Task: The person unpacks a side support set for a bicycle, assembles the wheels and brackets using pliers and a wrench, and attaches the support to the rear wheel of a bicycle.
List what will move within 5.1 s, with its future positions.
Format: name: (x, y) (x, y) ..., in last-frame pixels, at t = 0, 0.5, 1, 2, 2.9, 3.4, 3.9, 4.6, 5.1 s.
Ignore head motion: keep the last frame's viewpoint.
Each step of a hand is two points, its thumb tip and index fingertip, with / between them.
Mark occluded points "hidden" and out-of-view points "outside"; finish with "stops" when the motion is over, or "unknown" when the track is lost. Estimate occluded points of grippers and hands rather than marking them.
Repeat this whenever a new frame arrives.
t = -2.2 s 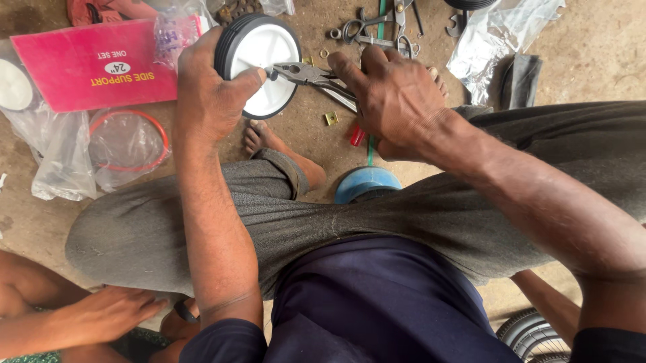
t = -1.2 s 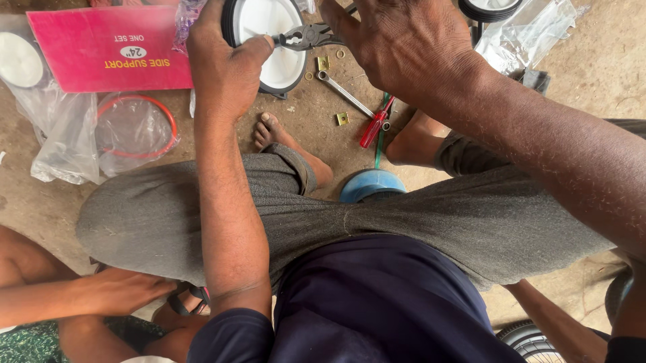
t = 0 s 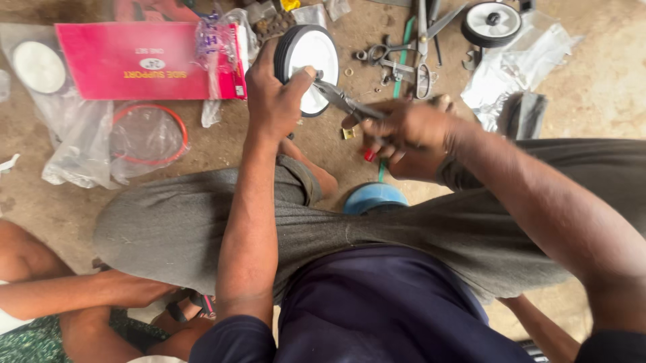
white training wheel with black bracket: (307, 70) (313, 66) (351, 103) (358, 114) (352, 89) (343, 75) (328, 84) (335, 79) (324, 86)
silver locking pliers: hidden (459, 73) (409, 90) (387, 95) (382, 88) (431, 31) (381, 85) (371, 87) (373, 82)
left hand: (303, 65)/(290, 33) (280, 48)/(299, 32) (327, 57)/(342, 81) (349, 64)/(364, 93) (328, 48)/(346, 73) (313, 50)/(330, 47) (286, 89)/(312, 65) (299, 93)/(313, 70) (286, 86)/(302, 65)
right hand: (354, 119)/(336, 126) (417, 91)/(405, 77) (449, 67)/(395, 40) (407, 62)/(394, 44) (397, 69)/(401, 60) (439, 77)/(435, 57) (412, 89)/(393, 23) (412, 122)/(391, 53) (397, 84)/(380, 46)

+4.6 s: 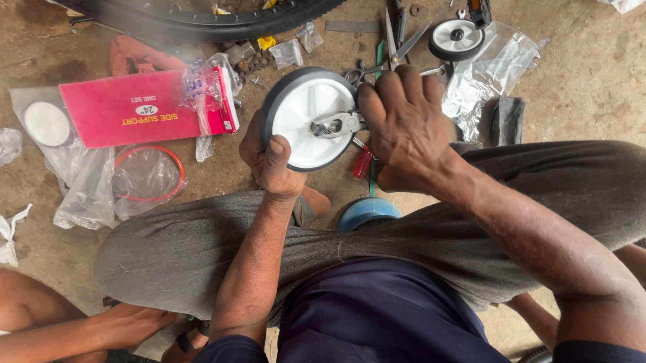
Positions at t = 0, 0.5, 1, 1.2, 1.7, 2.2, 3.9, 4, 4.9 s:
white training wheel with black bracket: (311, 120) (301, 113) (303, 117) (302, 118) (316, 77) (335, 50) outside stops
silver locking pliers: (351, 122) (354, 116) (340, 125) (339, 127) (398, 53) (435, 69) hidden hidden hidden
shiny clear plastic bag: (490, 76) (490, 76) (490, 76) (490, 76) (490, 76) (490, 76) (490, 76) (490, 76) (568, 35)
left hand: (273, 139)/(290, 112) (264, 131)/(281, 107) (271, 142)/(284, 120) (271, 144)/(285, 118) (284, 90)/(296, 74) (334, 70)/(318, 74) (499, 51)/(494, 43) (513, 3)/(492, 3) (405, 82)/(406, 61)
right hand: (395, 151)/(367, 89) (378, 116)/(357, 83) (368, 122)/(345, 88) (362, 119)/(348, 97) (427, 78)/(408, 52) (447, 92)/(440, 79) unknown

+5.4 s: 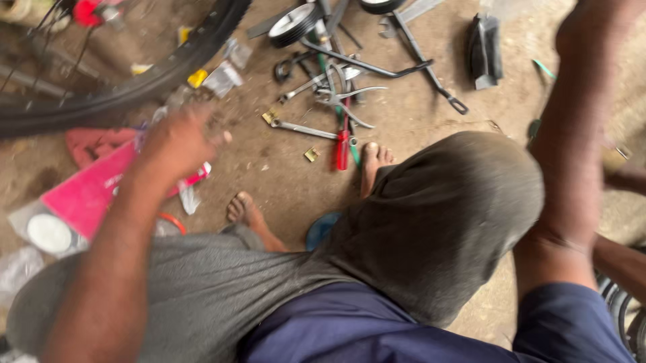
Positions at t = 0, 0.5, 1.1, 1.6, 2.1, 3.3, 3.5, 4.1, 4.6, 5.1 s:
pink side support box: (106, 187) (106, 187) (106, 187) (141, 208) (157, 241) (230, 244) (238, 254) (256, 256) (183, 169) (126, 184)
small purple-printed plastic packet: (157, 146) (159, 137) (163, 158) (184, 136) stops
long crumpled clear plastic bag: outside outside outside (134, 262) (132, 214) (86, 222) stops
left hand: (229, 139)/(220, 115) (165, 174)/(147, 136) (154, 171)/(146, 171) (189, 172)/(185, 157) (201, 219)/(191, 205) (218, 247)/(209, 226) (222, 243)/(216, 239) (248, 253)/(227, 250) outside (117, 233)/(92, 208)

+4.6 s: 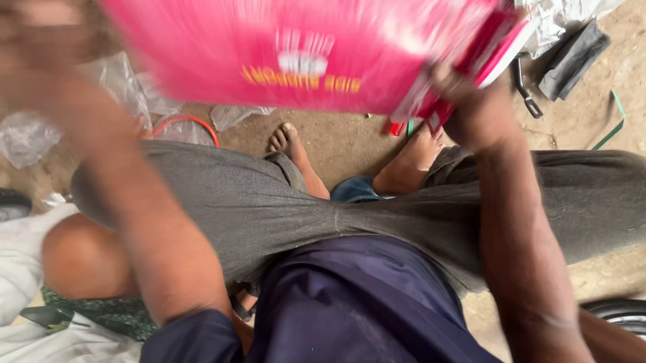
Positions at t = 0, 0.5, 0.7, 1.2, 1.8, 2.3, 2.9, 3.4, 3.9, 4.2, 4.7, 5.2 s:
pink side support box: (308, 50) (244, 45) (254, 43) (211, 7) (188, 26) (6, 58) (49, 0) stops
small purple-printed plastic packet: (290, 33) (290, 33) (290, 33) (290, 33) (290, 33) (290, 33) (289, 23) (279, 5) (280, 17) stops
left hand: (113, 70)/(90, 16) (261, 70)/(240, 38) (238, 60)/(218, 30) (220, 19)/outside (169, 10)/outside (135, 6)/outside (286, 13)/(274, 5) (313, 31)/(306, 18) (313, 23)/(303, 4) (321, 23)/(313, 3) (372, 33)/(345, 13) (349, 8)/outside
right hand: (440, 73)/(431, 73) (359, 49)/(326, 40) (361, 49)/(332, 35) (375, 36)/(380, 17) outside (340, 78)/(340, 63) (318, 98)/(316, 87) (354, 73)/(355, 73) (348, 32)/(349, 25) (418, 16)/(434, 2) outside (374, 72)/(377, 48)

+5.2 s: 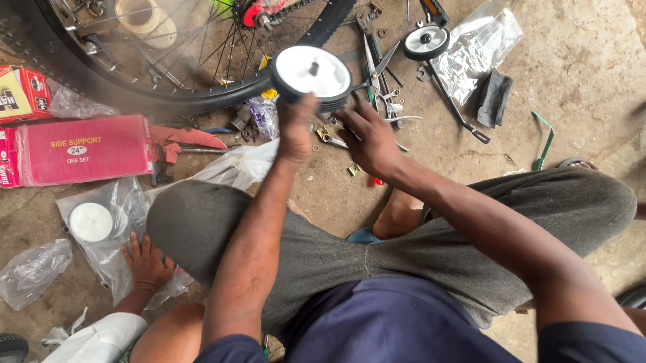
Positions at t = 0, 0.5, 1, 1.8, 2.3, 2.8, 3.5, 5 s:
white training wheel with black bracket: (311, 78) (323, 104) (311, 92) (309, 84) (303, 83) (299, 79) (299, 77) (292, 120)
small black plastic cap: hidden (365, 100) (326, 97) (318, 91) (314, 92) (310, 89) (315, 90) (302, 109)
left hand: (312, 96)/(318, 74) (303, 123)/(316, 107) (304, 117)/(305, 89) (316, 126)/(304, 88) (317, 128)/(302, 89) (317, 127)/(304, 91) (310, 107)/(306, 86) (274, 76)/(288, 93)
right hand: (343, 132)/(340, 115) (351, 116)/(352, 98) (321, 126)/(330, 98) (322, 128)/(334, 101) (324, 127)/(334, 102) (325, 124)/(330, 102) (344, 43)/(339, 57) (383, 137)/(385, 125)

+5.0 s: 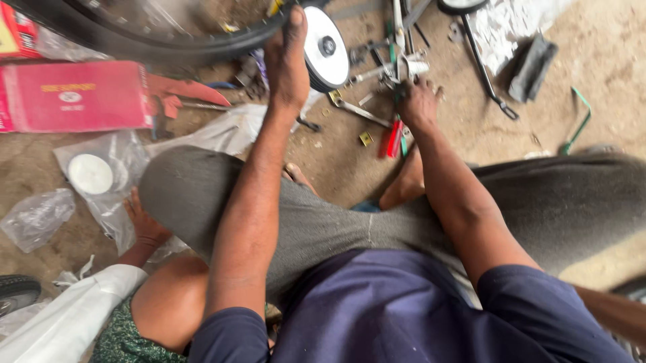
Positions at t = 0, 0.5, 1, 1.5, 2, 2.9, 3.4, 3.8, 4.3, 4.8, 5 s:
white training wheel with black bracket: (321, 48) (309, 46) (310, 51) (364, 74) (465, 13) (442, 36) stops
steel combination pliers: (400, 93) (346, 53) (349, 67) (364, 74) (379, 82) stops
small black plastic cap: (327, 45) (318, 44) (315, 52) (352, 76) hidden hidden hidden hidden hidden hidden hidden
silver ring wrench: (365, 114) (365, 114) (365, 114) (365, 114) (365, 114) (357, 96) (268, 33) (218, 16) (232, 23) (166, 14) outside
bicycle with black tyre: (161, 18) (161, 18) (161, 18) (161, 18) (161, 18) (161, 18) (161, 18) (161, 18) (161, 18) outside outside
left hand: (291, 12)/(305, 37) (282, 15)/(305, 39) (286, 17)/(301, 39) (330, 30)/(346, 56) (354, 45)/(335, 42) (330, 63)/(313, 47) (240, 27)/(223, 19) (201, 35)/(179, 22) (199, 29)/(195, 26) outside outside
right hand: (400, 99)/(404, 85) (364, 65)/(350, 38) (353, 86)/(350, 52) (379, 72)/(370, 79) (419, 61)/(424, 55) (362, 108)/(366, 102) (283, 17)/(269, 16) outside (286, 46)/(282, 16) (198, 54)/(214, 23) (188, 15)/(208, 3)

